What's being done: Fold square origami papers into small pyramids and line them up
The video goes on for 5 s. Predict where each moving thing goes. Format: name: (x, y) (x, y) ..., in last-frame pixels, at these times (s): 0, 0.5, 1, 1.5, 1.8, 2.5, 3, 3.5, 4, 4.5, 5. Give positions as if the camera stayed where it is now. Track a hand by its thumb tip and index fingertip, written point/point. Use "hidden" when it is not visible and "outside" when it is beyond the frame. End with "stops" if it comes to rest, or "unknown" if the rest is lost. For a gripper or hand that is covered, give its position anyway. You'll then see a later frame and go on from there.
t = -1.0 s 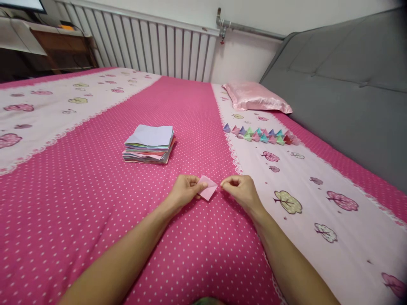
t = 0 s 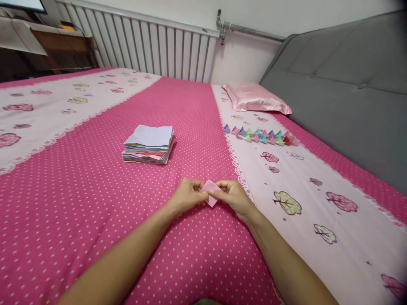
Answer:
pink folded origami paper: (211, 192) (211, 194) (218, 184) (207, 186) (205, 192) (212, 182) (212, 183) (213, 182) (212, 178) stops
left hand: (207, 196)/(207, 198) (205, 198)/(206, 199) (203, 189)/(205, 189) (212, 189)/(209, 187) (207, 196)/(206, 194) (211, 184)/(208, 185) (208, 185)/(211, 180) (208, 188)/(211, 181) (211, 186)/(208, 185) (212, 184)/(209, 180) (211, 185)/(211, 175)
right hand: (210, 192)/(209, 192) (209, 192)/(208, 195) (219, 183)/(217, 182) (211, 185)/(211, 184) (210, 190)/(208, 185) (210, 186)/(210, 181) (213, 184)/(213, 179) (214, 188)/(214, 179) (215, 185)/(212, 181) stops

